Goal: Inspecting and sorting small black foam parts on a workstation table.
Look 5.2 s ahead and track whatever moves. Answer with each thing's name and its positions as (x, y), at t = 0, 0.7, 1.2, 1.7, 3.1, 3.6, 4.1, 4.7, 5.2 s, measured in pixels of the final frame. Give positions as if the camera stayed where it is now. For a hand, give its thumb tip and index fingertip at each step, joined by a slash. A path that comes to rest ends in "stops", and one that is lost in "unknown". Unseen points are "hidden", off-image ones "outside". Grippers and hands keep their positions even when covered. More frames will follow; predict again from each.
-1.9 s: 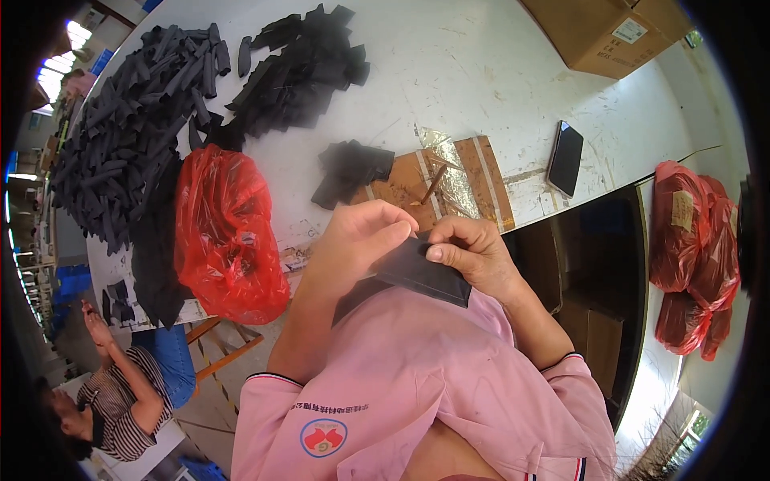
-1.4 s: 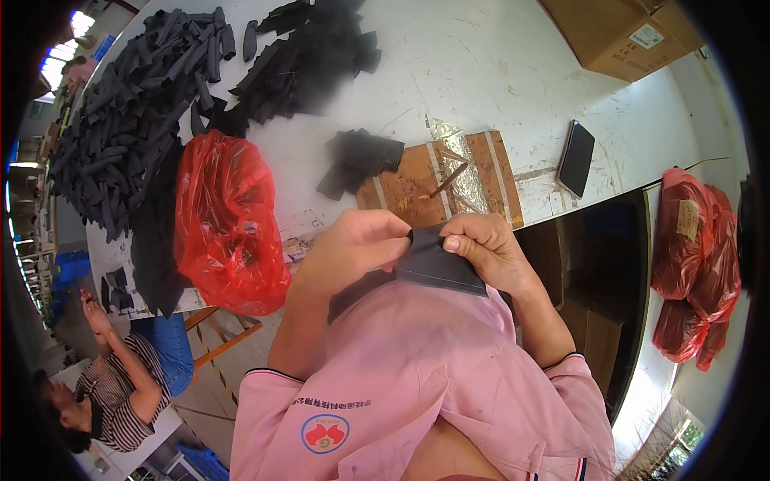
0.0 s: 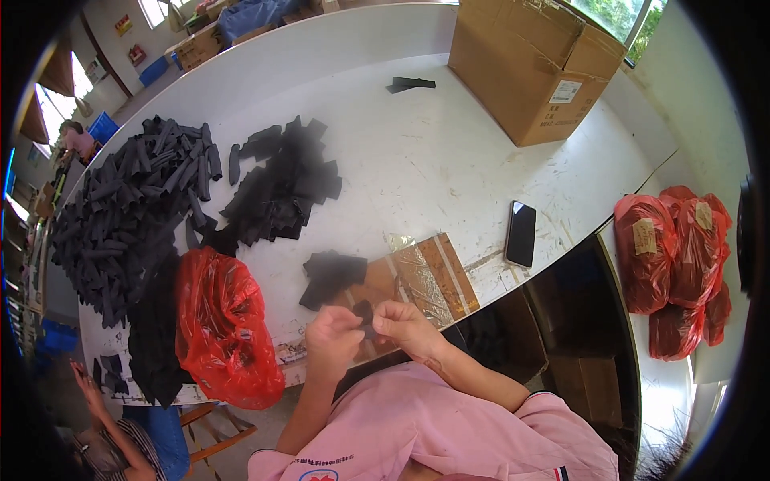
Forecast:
black fabric sleeve piece: (365, 316) (380, 312) (392, 277) (391, 296) (392, 286) (386, 287) (519, 282) hidden hidden
left hand: (360, 333)/(350, 316) (375, 325)/(370, 315) (368, 268)/(383, 254) (378, 294)/(379, 278) (363, 268)/(372, 269) (361, 270)/(366, 273) (321, 259)/(311, 256) (329, 282)/(318, 279) (301, 274)/(287, 268)
right hand: (372, 319)/(375, 328) (387, 321)/(396, 320) (407, 263)/(406, 279) (395, 279)/(396, 291) (396, 297)/(409, 288) (392, 302)/(406, 298) (504, 294)/(499, 316) (487, 387)/(478, 394) (480, 394)/(475, 399)

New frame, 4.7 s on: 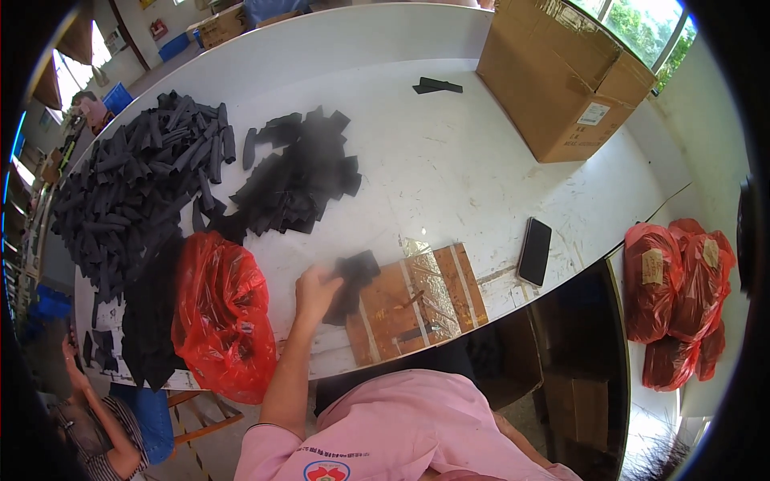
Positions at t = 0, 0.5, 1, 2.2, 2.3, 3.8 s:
black fabric sleeve piece: hidden (303, 276) (327, 280) (411, 297) (405, 304) (445, 360)
left hand: (338, 280)/(326, 276) (312, 271)/(298, 263) (332, 286)/(323, 278) (381, 325)/(377, 322) (386, 331)/(381, 327) (436, 334)/(440, 336)
right hand: (483, 400)/(473, 406) (476, 407)/(470, 410) (478, 414)/(475, 416) (488, 453)/(491, 449) (490, 453)/(494, 448) (456, 362)/(459, 356)

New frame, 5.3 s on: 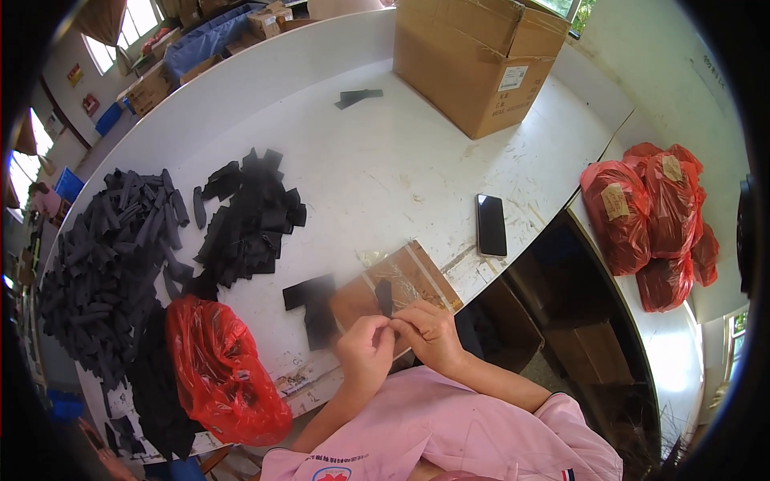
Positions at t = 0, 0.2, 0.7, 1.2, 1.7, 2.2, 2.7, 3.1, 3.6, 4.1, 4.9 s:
black fabric sleeve piece: (385, 301) (385, 301) (388, 295) (388, 297) (382, 303) (378, 323) (370, 336) (381, 364) (385, 306) (353, 305) (371, 309)
left hand: (391, 327)/(387, 324) (377, 322)/(373, 320) (382, 329)/(373, 322) (376, 325)/(370, 315) (372, 325)/(361, 318) (374, 340)/(364, 313) (360, 331)/(358, 325) (371, 365)/(387, 324) (367, 306)/(364, 273) (334, 294)/(344, 279) (354, 304)/(360, 282)
right hand: (394, 327)/(397, 318) (393, 325)/(392, 318) (401, 323)/(399, 314) (395, 321)/(392, 327) (388, 313)/(389, 320) (389, 328)/(389, 328) (378, 334)/(385, 329) (387, 324)/(395, 335) (376, 278)/(383, 295) (364, 286)/(373, 300) (373, 287)/(380, 303)

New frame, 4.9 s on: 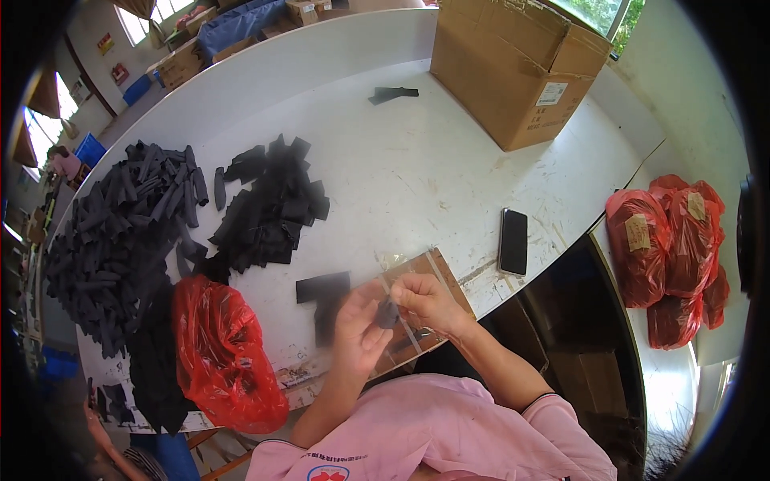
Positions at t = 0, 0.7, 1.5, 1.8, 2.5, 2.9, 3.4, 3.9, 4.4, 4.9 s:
black fabric sleeve piece: (386, 313) (383, 315) (387, 311) (405, 306) (390, 307) (394, 304) (376, 308) (387, 312) (385, 307) (529, 276)
left hand: (370, 305)/(379, 284) (368, 309)/(380, 292) (374, 313)/(375, 307) (410, 312)/(405, 303) (397, 309)/(399, 300) (403, 308)/(401, 304) (332, 294)/(338, 284) (375, 302)/(379, 297) (369, 298)/(373, 295) (305, 278)/(295, 276)
right hand: (392, 291)/(396, 308) (388, 294)/(393, 307) (390, 321)/(406, 318) (394, 318)/(402, 313) (391, 320)/(400, 312) (392, 321)/(398, 312) (387, 320)/(403, 316) (390, 321)/(406, 318) (392, 322)/(407, 317) (486, 299)/(477, 325)

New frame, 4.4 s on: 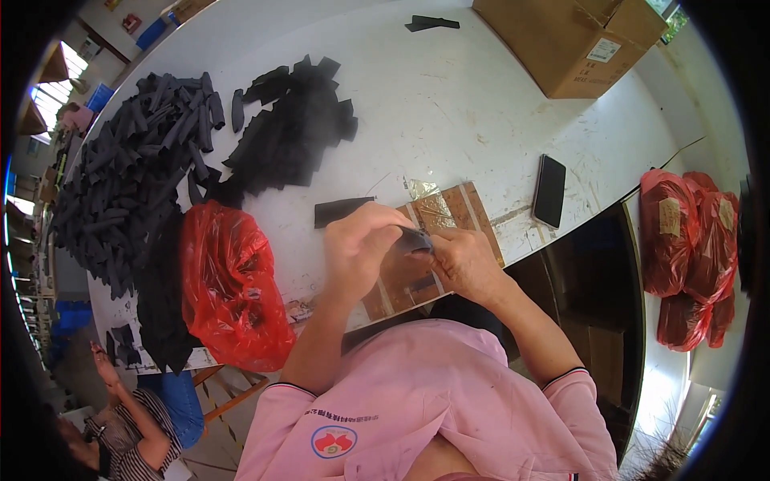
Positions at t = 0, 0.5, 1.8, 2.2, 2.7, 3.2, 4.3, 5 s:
black fabric sleeve piece: (414, 240) (577, 231) hidden hidden hidden hidden hidden hidden
black fabric sleeve piece: (343, 212) (345, 209) (466, 284) (459, 282) (454, 282) (451, 282) (426, 269) (411, 264)
left hand: (400, 228)/(404, 224) (325, 204)/(315, 201) (429, 297)/(432, 292) (427, 297)/(432, 294) (425, 300)/(430, 294) (423, 301)/(428, 296) (407, 290)/(407, 285) (407, 295)/(403, 277)
right hand: (419, 258)/(436, 255) (530, 247)/(513, 275) (465, 285)/(449, 289) (460, 281)/(444, 285) (455, 280)/(441, 287) (451, 281)/(437, 286) (435, 290)/(447, 284) (417, 281)/(416, 281)

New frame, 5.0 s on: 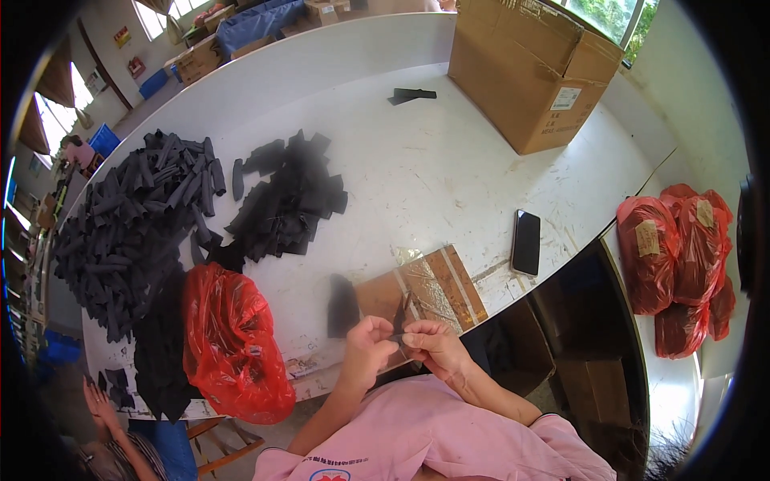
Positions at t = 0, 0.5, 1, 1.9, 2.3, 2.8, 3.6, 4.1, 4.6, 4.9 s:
black fabric sleeve piece: (399, 321) (405, 374) (403, 390) (386, 360) (402, 303) (393, 296) (410, 296) (432, 307) (400, 303) (498, 273)
left hand: (397, 349)/(393, 334) (393, 376)/(404, 344) (392, 382)/(404, 341) (380, 341)/(391, 317) (386, 290)/(401, 274) (380, 290)/(392, 276) (398, 300)/(400, 287) (440, 306)/(435, 303) (366, 290)/(385, 288) (329, 287)/(324, 284)
right hand: (405, 336)/(405, 336) (414, 361)/(409, 367) (408, 362)/(410, 363) (407, 325)/(412, 326) (416, 289)/(415, 306) (408, 288)/(411, 306) (417, 299)/(419, 288) (412, 318)/(415, 310) (404, 315)/(419, 310) (449, 293)/(443, 304)

